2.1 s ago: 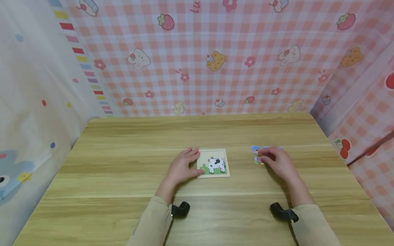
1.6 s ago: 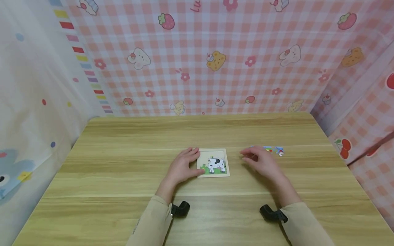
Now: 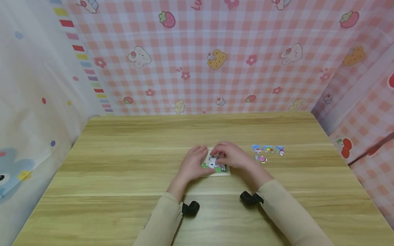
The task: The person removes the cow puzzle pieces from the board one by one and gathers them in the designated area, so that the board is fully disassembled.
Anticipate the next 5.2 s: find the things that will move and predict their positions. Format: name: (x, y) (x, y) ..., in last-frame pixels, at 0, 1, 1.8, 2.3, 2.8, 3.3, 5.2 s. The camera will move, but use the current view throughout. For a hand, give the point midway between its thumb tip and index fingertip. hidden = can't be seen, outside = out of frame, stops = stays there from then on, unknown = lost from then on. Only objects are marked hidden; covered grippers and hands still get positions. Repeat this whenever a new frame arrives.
white cow-body puzzle piece: (212, 161) (213, 161) (213, 161) (213, 159) (213, 158) (216, 157) (272, 163)
right hand: (211, 157) (209, 159) (209, 159) (209, 158) (210, 155) (213, 153) (267, 155)

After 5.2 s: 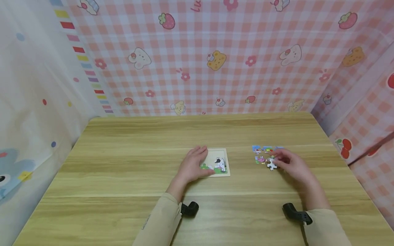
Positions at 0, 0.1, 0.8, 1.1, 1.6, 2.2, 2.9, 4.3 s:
right hand: (267, 156) (268, 156) (269, 154) (268, 153) (269, 153) (253, 153) (225, 156) (217, 160)

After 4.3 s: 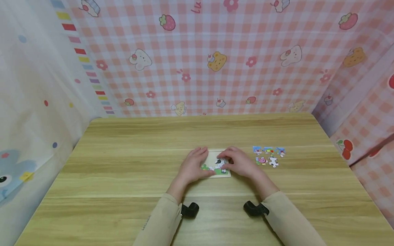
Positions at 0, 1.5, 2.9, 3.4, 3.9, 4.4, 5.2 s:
black-spotted cow rump puzzle piece: (220, 163) (221, 163) (237, 159) (263, 159) (282, 159) (285, 160) (285, 161)
right hand: (217, 161) (218, 160) (233, 156) (258, 154) (276, 155) (279, 156) (279, 157)

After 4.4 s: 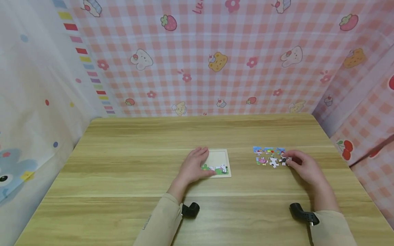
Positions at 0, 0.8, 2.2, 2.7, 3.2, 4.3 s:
right hand: (280, 157) (279, 157) (252, 155) (229, 160) (212, 164) (203, 167)

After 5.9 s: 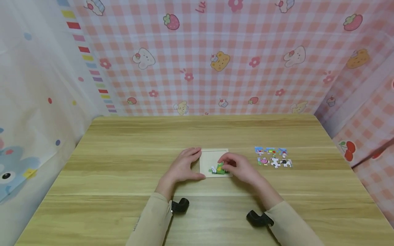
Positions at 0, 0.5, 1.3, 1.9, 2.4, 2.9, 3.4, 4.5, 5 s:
green grass corner puzzle piece: (221, 169) (247, 172) (265, 173) stops
right hand: (218, 163) (243, 166) (260, 166) (260, 165) (259, 164) (235, 165) (216, 166) (213, 168) (213, 168)

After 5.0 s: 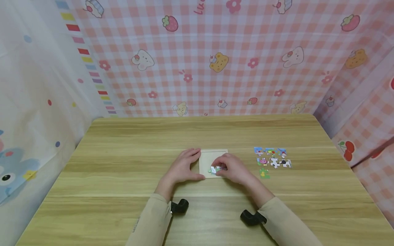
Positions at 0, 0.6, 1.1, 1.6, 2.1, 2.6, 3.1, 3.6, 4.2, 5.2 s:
cow front legs puzzle piece: (214, 170) (215, 171) (214, 170) (217, 170) (235, 171) (259, 173) (276, 174) (277, 174) (276, 173) (280, 173)
right hand: (212, 168) (213, 167) (214, 166) (217, 166) (234, 167) (256, 168) (273, 169) (274, 169) (274, 168) (235, 166)

